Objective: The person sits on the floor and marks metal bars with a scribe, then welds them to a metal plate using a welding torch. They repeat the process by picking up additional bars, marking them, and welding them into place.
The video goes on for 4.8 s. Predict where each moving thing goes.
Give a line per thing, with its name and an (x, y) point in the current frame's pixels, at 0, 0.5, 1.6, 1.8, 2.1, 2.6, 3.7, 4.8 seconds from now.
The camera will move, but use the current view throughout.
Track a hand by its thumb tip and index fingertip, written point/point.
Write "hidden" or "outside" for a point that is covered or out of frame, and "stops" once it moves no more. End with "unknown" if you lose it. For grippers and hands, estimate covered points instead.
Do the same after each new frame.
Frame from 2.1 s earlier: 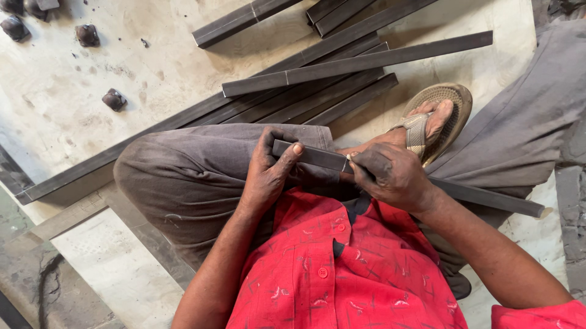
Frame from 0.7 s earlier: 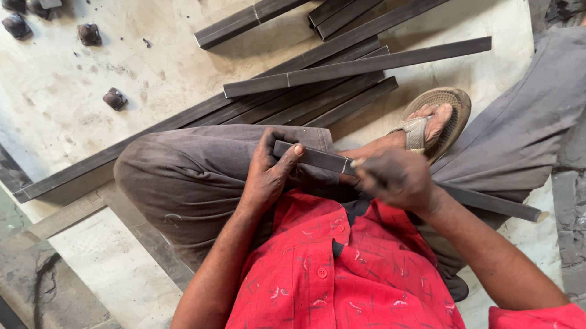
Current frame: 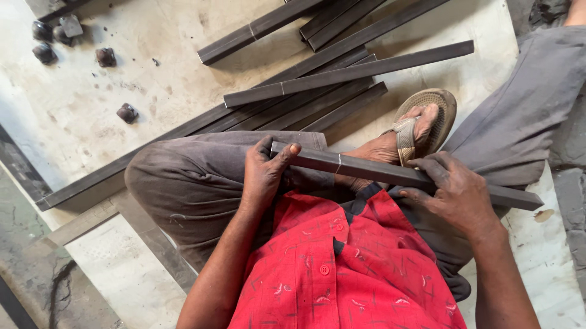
long square steel tube with chalk mark: (407, 175) (430, 179) (304, 35) (313, 50) (354, 61) (350, 60) (305, 38) outside
left hand: (297, 146)/(290, 151) (289, 146)/(284, 143) (264, 73)/(230, 15) (240, 89)/(207, 38) (176, 80)/(141, 63) (195, 73)/(170, 57) (272, 41)/(281, 6) outside
right hand: (401, 192)/(417, 162) (410, 188)/(426, 163) (300, 80)/(293, 64) (290, 77)/(285, 61) (334, 68)/(341, 46) (335, 64)/(343, 44) (351, 56)/(355, 41) (440, 100)/(439, 91)

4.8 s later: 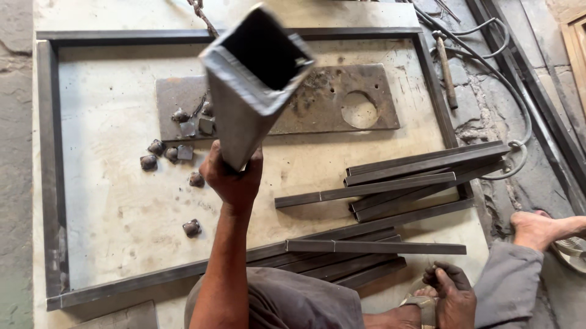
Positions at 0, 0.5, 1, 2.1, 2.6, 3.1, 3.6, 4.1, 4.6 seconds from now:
long square steel tube with chalk mark: (245, 119) (188, 110) (304, 171) (168, 185) (174, 166) (203, 162) (234, 159) (294, 127) (294, 132)
small domed metal cap: (148, 163) (148, 163) (148, 163) hidden (164, 247) (151, 246) (237, 216) (355, 168) hidden
left hand: (255, 145)/(240, 145) (264, 153)/(255, 173) (305, 175)/(292, 164) (217, 181)/(194, 153) (221, 157)/(218, 164) unknown
right hand: (440, 273)/(438, 266) (443, 252)/(435, 257) (365, 215)/(361, 207) (126, 221)/(112, 201) (139, 266)/(138, 249) (121, 273)/(107, 252) (236, 210)/(236, 208) (357, 169)/(360, 165) (359, 117)/(363, 113)

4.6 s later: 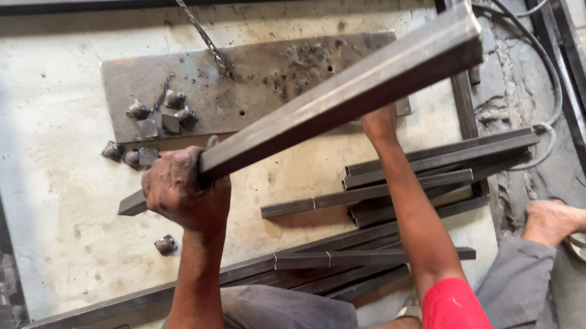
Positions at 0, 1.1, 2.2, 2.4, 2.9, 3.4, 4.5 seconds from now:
long square steel tube with chalk mark: (279, 131) (295, 125) (322, 145) (330, 154) (429, 12) outside outside
small domed metal cap: hidden (336, 66) (310, 78) (299, 82) (299, 82) (299, 82) hidden
left hand: (216, 139)/(199, 153) (221, 139)/(203, 157) (253, 161)/(249, 155) (301, 153)/(292, 141) (242, 128)/(198, 104) (252, 131)/(217, 105) (253, 132)/(221, 105)
right hand: (354, 96)/(359, 90) (341, 80)/(347, 64) (353, 174)/(342, 107) (326, 178)/(335, 125) (409, 29)/(429, 11) outside outside

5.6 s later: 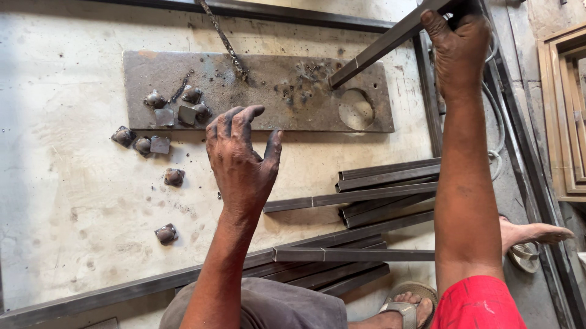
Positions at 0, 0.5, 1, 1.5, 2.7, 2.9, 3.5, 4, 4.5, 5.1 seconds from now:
long square steel tube with chalk mark: (410, 27) (409, 32) hidden hidden hidden (380, 41) stops
left hand: (279, 135)/(259, 110) (276, 140)/(259, 120) (291, 148)/(290, 121) unknown
right hand: (422, 18)/(431, 19) (385, 61)/(403, 41) (128, 152)/(117, 110) (144, 145)/(142, 116) (324, 125)/(321, 122) (307, 140)/(316, 138) (339, 137)/(346, 125) (316, 92)/(333, 86) (312, 96)/(332, 86) (322, 94)/(332, 73)

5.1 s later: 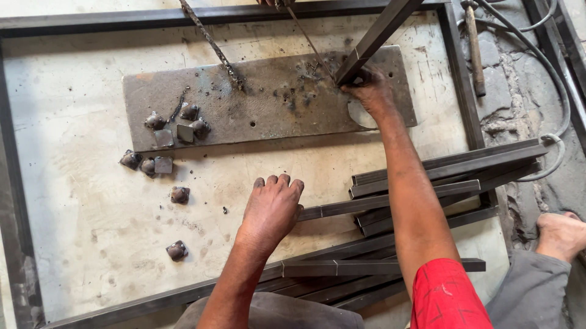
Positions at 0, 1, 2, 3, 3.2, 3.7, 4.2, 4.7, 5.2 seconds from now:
left hand: (294, 208)/(291, 192) (302, 200)/(298, 185) (314, 209)/(311, 198) (306, 206)/(309, 199) (306, 206)/(309, 200) (299, 211)/(300, 200) (288, 216)/(283, 198) (287, 219)/(282, 200) (281, 220)/(281, 201)
right hand: (339, 90)/(349, 67) (511, 316)/(520, 309) (493, 320)/(496, 316) (489, 313)/(499, 319) (485, 311)/(495, 315) (495, 320)/(502, 326) (493, 320)/(500, 327) (486, 316)/(495, 324) (492, 325)/(497, 328)

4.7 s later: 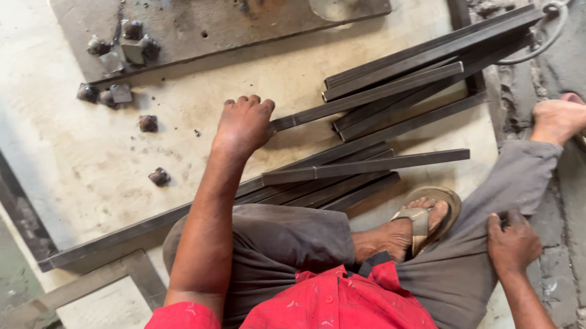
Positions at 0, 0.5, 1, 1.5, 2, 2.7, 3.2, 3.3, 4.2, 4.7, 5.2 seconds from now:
square steel tube with chalk mark: (362, 98) (362, 98) (362, 98) (362, 98) (362, 98) (347, 104) (323, 116) (327, 120) (407, 133) (483, 245) (478, 232)
left hand: (271, 131)/(264, 113) (267, 133)/(264, 115) (256, 126)/(262, 120) (254, 126)/(260, 120) (259, 133)/(259, 114) (259, 160)/(252, 128) (237, 136)/(239, 129) (233, 122)/(239, 116) unknown
right hand: (493, 215)/(502, 222) (499, 223)/(504, 226) (492, 219)/(500, 226) (499, 223)/(504, 227) (507, 227)/(514, 228) (398, 125)/(404, 117) (387, 109)/(383, 94) (378, 116)/(382, 101) (424, 161)/(438, 153) (488, 284)/(510, 290) (490, 274)/(508, 281)

